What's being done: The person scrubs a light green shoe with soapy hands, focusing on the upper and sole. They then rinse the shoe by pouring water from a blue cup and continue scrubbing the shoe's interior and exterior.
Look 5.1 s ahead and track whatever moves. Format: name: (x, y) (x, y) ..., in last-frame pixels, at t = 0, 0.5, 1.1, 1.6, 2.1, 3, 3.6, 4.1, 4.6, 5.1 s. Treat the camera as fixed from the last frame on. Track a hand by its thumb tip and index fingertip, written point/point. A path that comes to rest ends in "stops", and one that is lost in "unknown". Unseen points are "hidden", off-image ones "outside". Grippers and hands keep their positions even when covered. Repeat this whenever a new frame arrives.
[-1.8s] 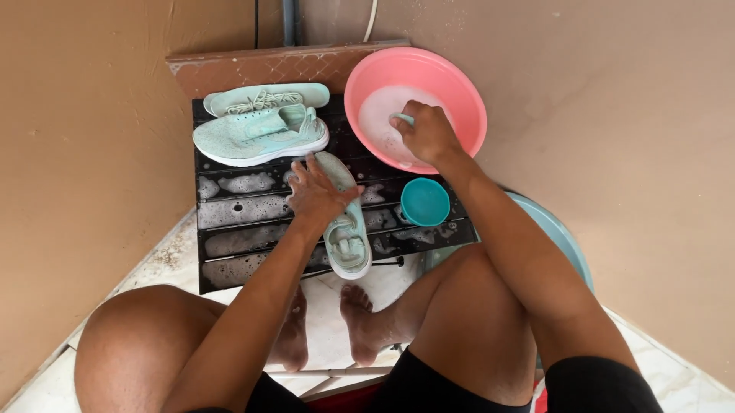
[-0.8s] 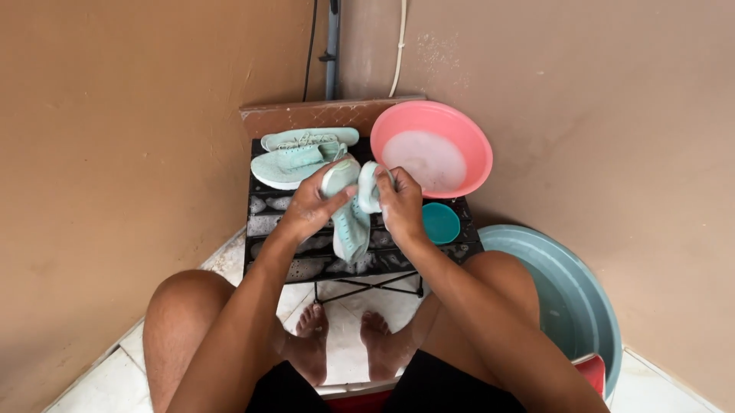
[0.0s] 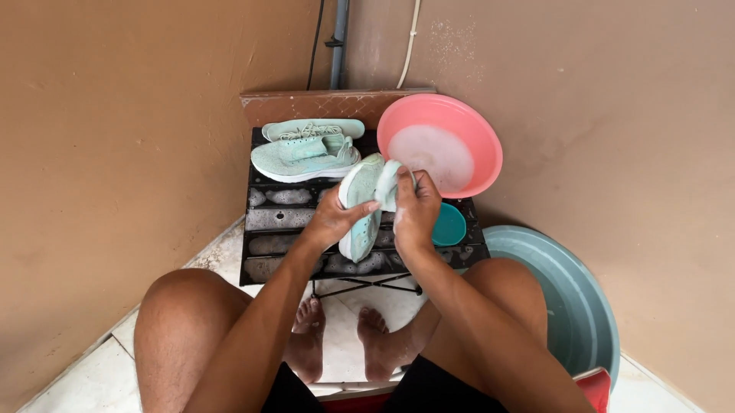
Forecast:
light green unlaced shoe: (361, 206) (369, 213) (360, 224) (336, 220) (335, 242) stops
small mint scrub brush: (390, 186) (402, 180) (389, 197) hidden hidden hidden hidden hidden hidden (339, 240)
left hand: (384, 207)/(376, 192) (367, 182)/(343, 168) (362, 176)/(363, 169) (354, 157)/(355, 168) (359, 199)/(364, 197) (300, 254)/(302, 249) (325, 272)/(305, 255) (336, 254)/(316, 242) (318, 210)/(315, 214) (314, 210)/(319, 211)
right hand: (403, 168)/(398, 189) (404, 164)/(409, 180) (407, 173)/(390, 190) (359, 221)/(366, 230) (354, 238)/(353, 244) (347, 228)/(353, 230) (351, 229)/(350, 230) (351, 232)/(349, 231) (350, 232)/(352, 231) (324, 239)/(324, 242)

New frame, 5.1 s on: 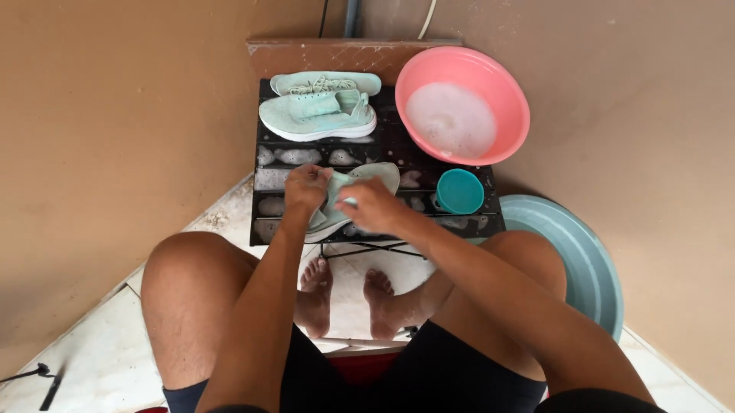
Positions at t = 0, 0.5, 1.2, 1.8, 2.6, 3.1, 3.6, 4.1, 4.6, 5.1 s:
small mint scrub brush: (349, 204) (367, 184) hidden hidden (365, 199) (348, 207) (360, 174) (357, 185) (360, 179) (366, 179)
right hand: (334, 203)/(334, 205) (360, 184)/(365, 184) (356, 191)/(361, 194) (362, 187)/(367, 191) (350, 202)/(349, 205) (335, 211)/(340, 216) (354, 176)/(359, 178) (348, 191)/(343, 196) (343, 186)/(351, 186) (354, 185)/(352, 186)

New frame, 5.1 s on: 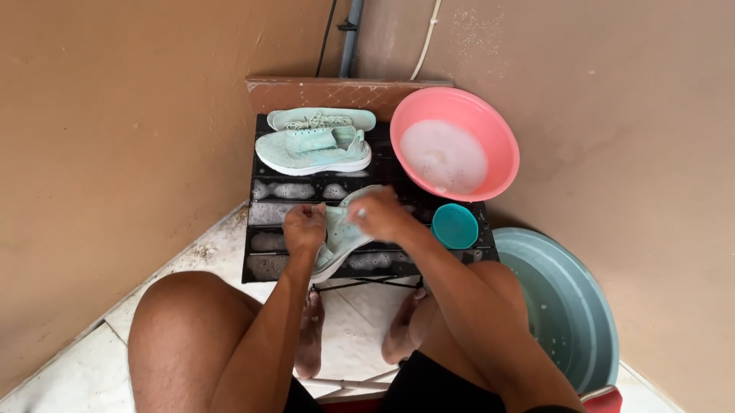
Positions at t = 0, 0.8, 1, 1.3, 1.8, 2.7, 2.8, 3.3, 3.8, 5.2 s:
small mint scrub brush: (361, 215) (343, 224) (345, 215) (347, 204) (341, 213) (436, 165) (434, 163) (374, 200) (350, 247) (347, 217)
right hand: (349, 221)/(347, 222) (338, 229)/(344, 233) (340, 218)/(343, 220) (338, 209)/(345, 208) (331, 209)/(333, 209) (436, 142)/(443, 147) (426, 147)/(431, 154) (366, 198)/(370, 200) (342, 254)/(337, 260) (338, 224)/(334, 231)

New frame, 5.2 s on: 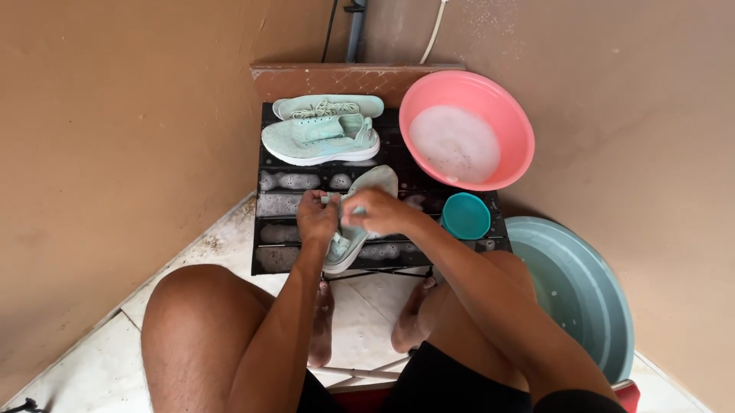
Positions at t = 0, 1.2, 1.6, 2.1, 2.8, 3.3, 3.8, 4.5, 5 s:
small mint scrub brush: (357, 213) (342, 204) (341, 206) (340, 198) (371, 205) (359, 229) (367, 226) (377, 222) (390, 207)
left hand: (337, 195)/(329, 197) (329, 194)/(332, 198) (324, 194)/(329, 199) (328, 193)/(331, 198) (332, 189)/(329, 197) (338, 188)/(336, 198) (335, 189)/(335, 192) (369, 203)/(360, 199) (349, 199)/(345, 201)
right hand: (348, 221)/(345, 227) (334, 202)/(335, 200) (334, 201)/(336, 203) (336, 192)/(335, 197) (363, 206)/(364, 207) (354, 242)/(354, 245) (371, 221)/(372, 224) (369, 227)/(368, 227) (383, 208)/(392, 210)

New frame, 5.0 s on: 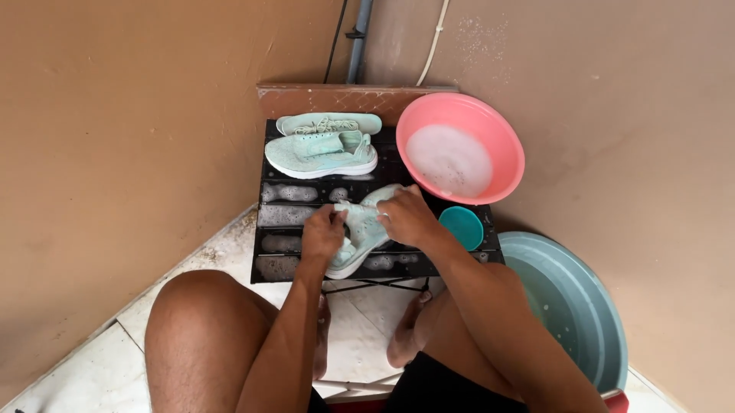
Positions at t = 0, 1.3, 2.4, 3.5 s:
small mint scrub brush: (385, 217) (373, 232) (370, 219) (435, 164)
left hand: (345, 209)/(341, 211) (347, 208)/(338, 206) (351, 208)/(340, 206) (370, 230)/(349, 223)
right hand: (377, 218)/(386, 220) (363, 235)/(358, 239) (362, 224)/(363, 224) (436, 163)/(439, 160)

